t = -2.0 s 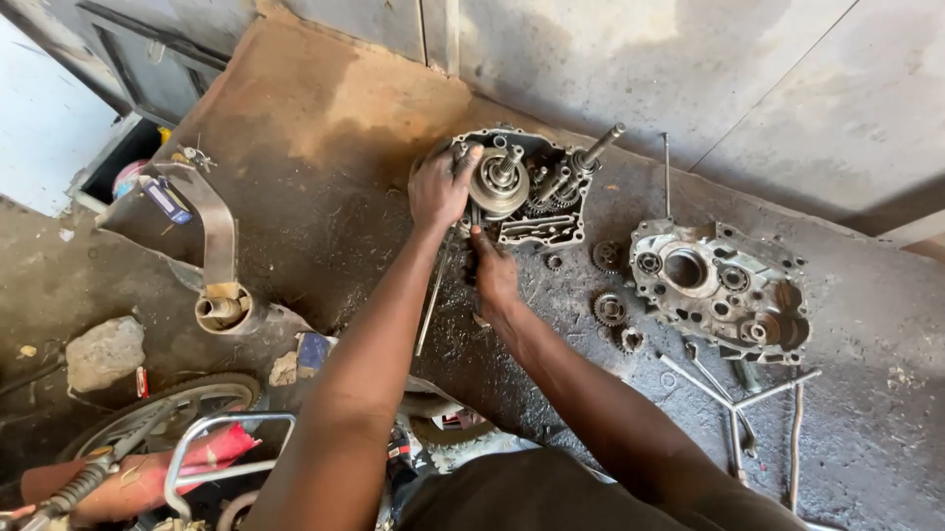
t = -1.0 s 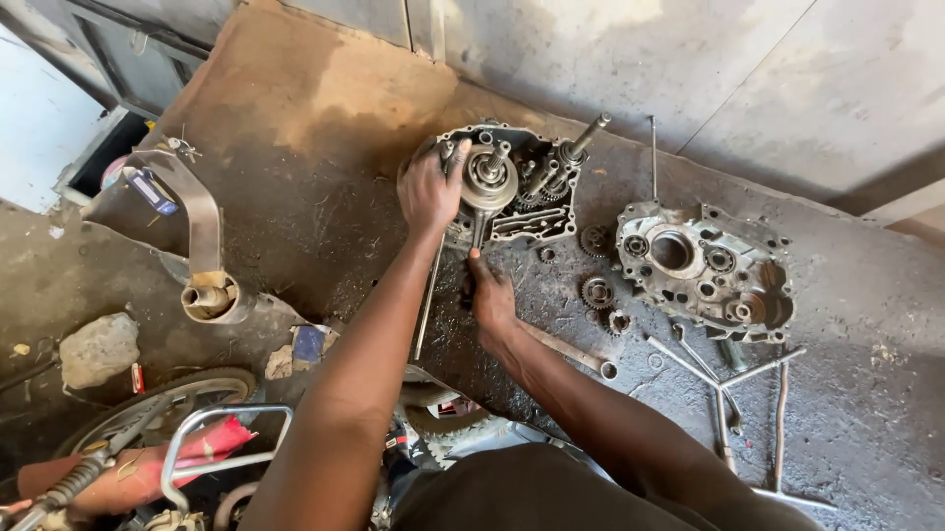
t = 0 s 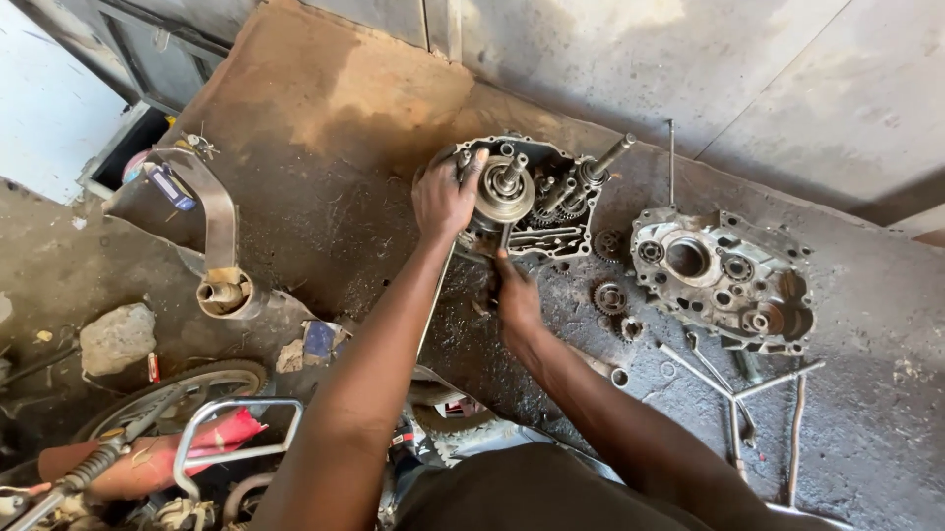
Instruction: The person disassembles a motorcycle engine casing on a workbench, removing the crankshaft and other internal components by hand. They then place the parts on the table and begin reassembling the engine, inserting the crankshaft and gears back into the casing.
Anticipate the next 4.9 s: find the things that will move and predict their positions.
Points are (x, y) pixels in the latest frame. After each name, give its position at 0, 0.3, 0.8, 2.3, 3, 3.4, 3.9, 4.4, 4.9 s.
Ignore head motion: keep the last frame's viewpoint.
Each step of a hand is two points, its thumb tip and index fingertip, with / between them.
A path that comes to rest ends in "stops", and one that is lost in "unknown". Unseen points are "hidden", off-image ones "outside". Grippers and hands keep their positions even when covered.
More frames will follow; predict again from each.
open crankcase half with gears: (523, 198) (525, 200) (522, 197) (539, 169) (534, 166) (534, 167) (533, 173) (541, 179) (540, 179)
crankshaft with connecting rod: (503, 190) (507, 196) (504, 190) (522, 163) (518, 162) (520, 161) (523, 167) (527, 178) (526, 174)
left hand: (482, 160)/(468, 164) (487, 162)/(469, 165) (479, 158)/(461, 171) (499, 132)/(479, 148) (495, 135)/(478, 142) (493, 142)/(477, 153) (500, 146)/(482, 157) (506, 152)/(488, 159) (500, 145)/(483, 152)
right hand: (500, 250)/(485, 273) (482, 233)/(467, 253) (486, 237)/(471, 259) (507, 219)/(493, 244) (496, 198)/(482, 220) (501, 201)/(487, 223) (529, 243)/(514, 267) (516, 214)/(503, 238) (517, 234)/(503, 256)

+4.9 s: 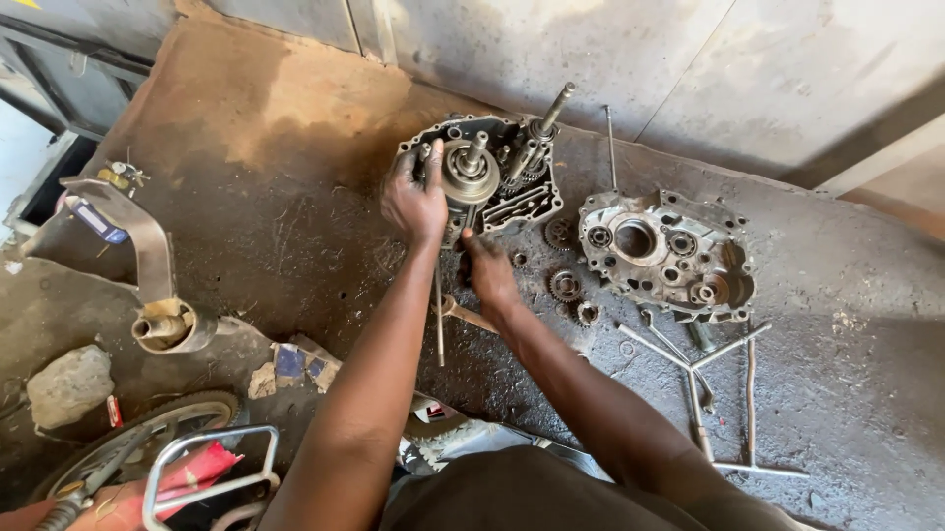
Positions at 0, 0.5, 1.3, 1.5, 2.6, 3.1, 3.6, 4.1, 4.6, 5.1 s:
right hand: (466, 232)/(455, 256) (477, 235)/(469, 254) (442, 201)/(433, 227) (446, 207)/(437, 233) (459, 221)/(451, 242) (467, 261)/(488, 274) (542, 175)/(541, 140) (524, 160)/(560, 167) (518, 165)/(532, 162) (513, 157)/(533, 159)

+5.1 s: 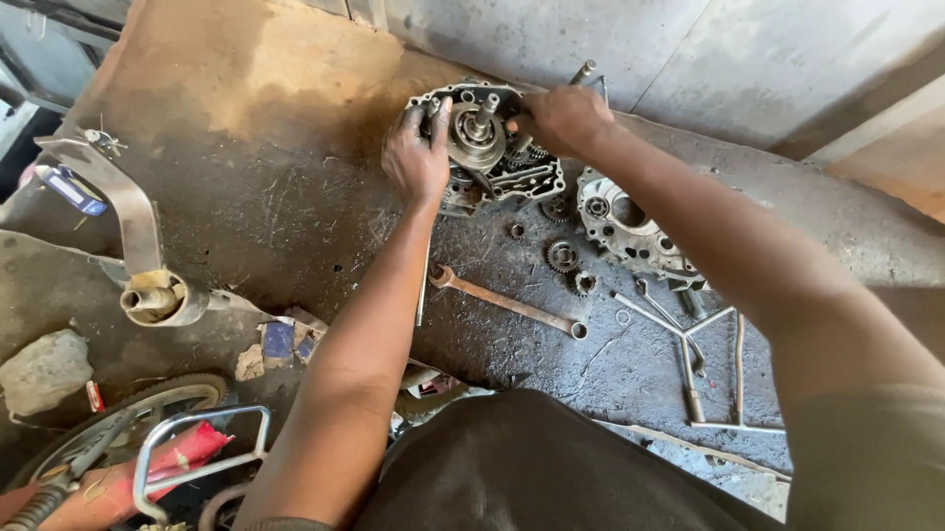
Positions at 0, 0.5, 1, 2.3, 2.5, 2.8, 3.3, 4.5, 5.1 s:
left hand: (447, 105)/(435, 114) (444, 107)/(428, 110) (454, 116)/(425, 98) (466, 190)/(379, 148) (454, 184)/(380, 147) (456, 178)/(380, 146) (454, 180)/(379, 155) (442, 182)/(390, 179) (442, 185)/(384, 182)
right hand: (513, 121)/(533, 124) (489, 114)/(474, 108) (507, 111)/(498, 116) (475, 109)/(477, 107) (477, 110)/(489, 114) (469, 101)/(470, 108) (466, 115)/(476, 104) (474, 120)/(490, 115) (473, 121)/(480, 111)

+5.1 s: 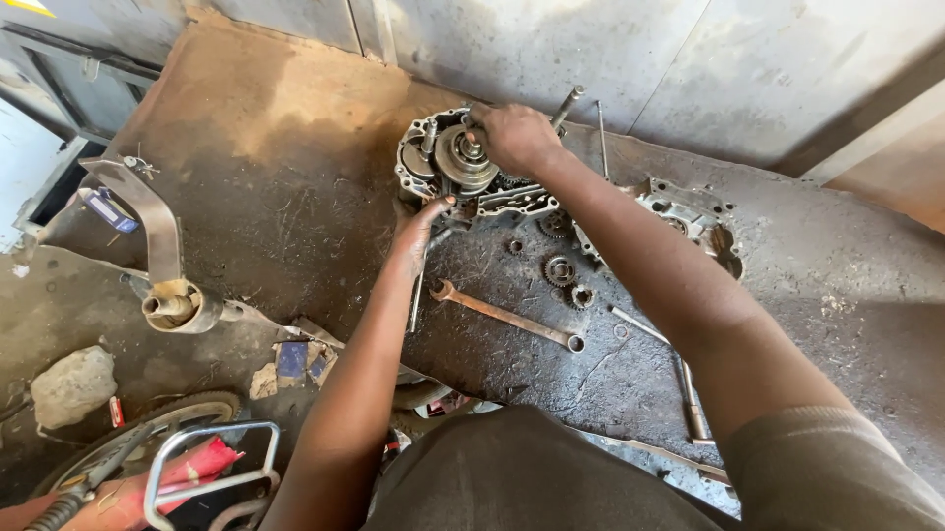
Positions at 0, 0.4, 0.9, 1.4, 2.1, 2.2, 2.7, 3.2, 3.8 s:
crankshaft with connecting rod: (467, 158) (464, 155) (464, 156) (462, 155) (464, 155) (463, 156) (463, 158) (468, 140) (467, 138)
left hand: (446, 203)/(393, 202) (446, 201)/(405, 173) (446, 206)/(436, 219) (426, 201)/(422, 220) (427, 207)/(424, 229) (428, 209)/(433, 234) (427, 213)/(436, 247) (431, 181)/(430, 212) (445, 184)/(422, 195)
right hand: (473, 142)/(480, 133) (468, 133)/(477, 128) (469, 135)/(475, 125) (469, 134)/(474, 122) (470, 133)/(473, 122) (469, 133)/(473, 123) (464, 140)/(466, 126) (467, 112)/(476, 107) (467, 112)/(482, 98)

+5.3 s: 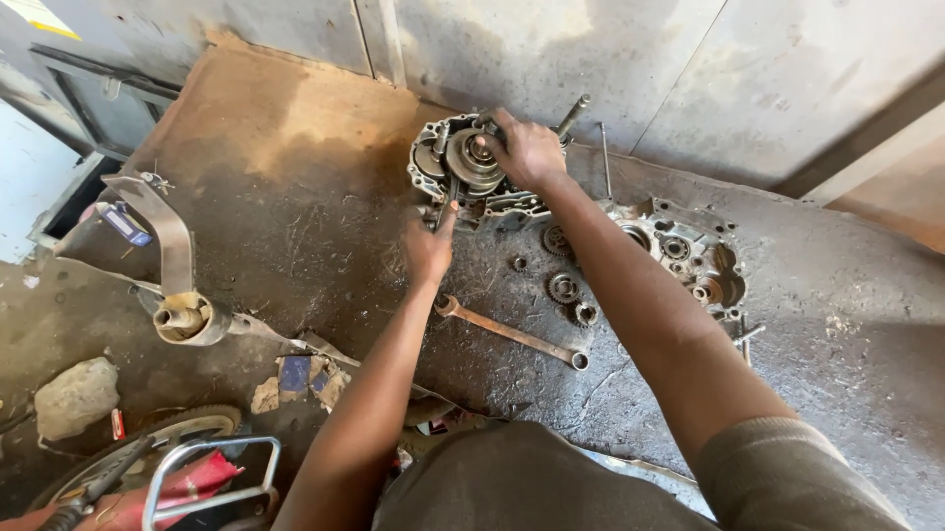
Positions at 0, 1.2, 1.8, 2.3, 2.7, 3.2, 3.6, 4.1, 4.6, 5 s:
left hand: (456, 204)/(435, 216) (462, 246)/(417, 235) (431, 274)/(431, 273) (469, 215)/(430, 188) (484, 213)/(437, 175) (472, 216)/(439, 176) stops

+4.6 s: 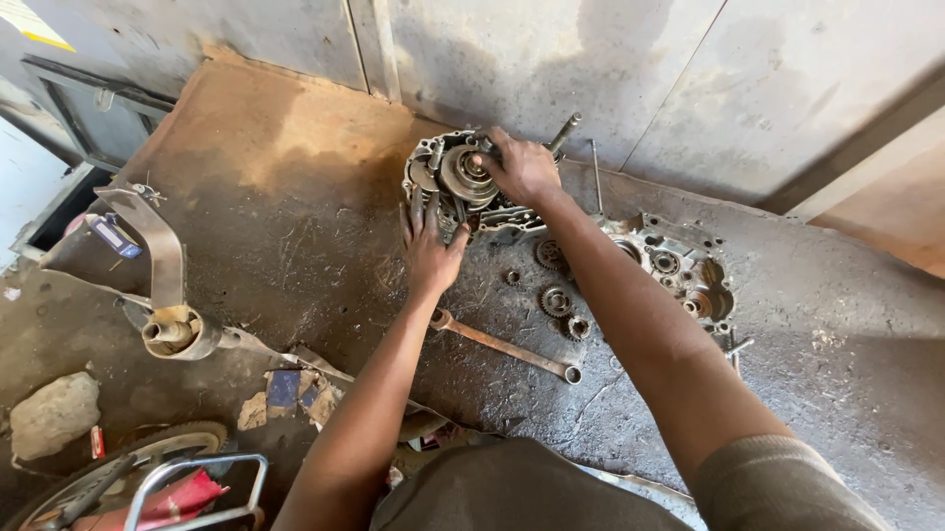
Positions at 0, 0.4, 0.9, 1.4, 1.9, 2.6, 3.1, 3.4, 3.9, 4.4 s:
left hand: (465, 225)/(436, 191) (467, 227)/(436, 193) (470, 224)/(435, 191) (472, 226)/(437, 194) (467, 168)/(435, 146) (480, 186)/(435, 157) stops
right hand: (480, 163)/(487, 144) (478, 163)/(488, 144) (538, 130)/(601, 74) (533, 176)/(532, 168) (536, 177)/(532, 161) (524, 172)/(528, 169) (521, 178)/(535, 175) (516, 172)/(535, 176) (518, 166)/(532, 177) (526, 178)/(532, 177)

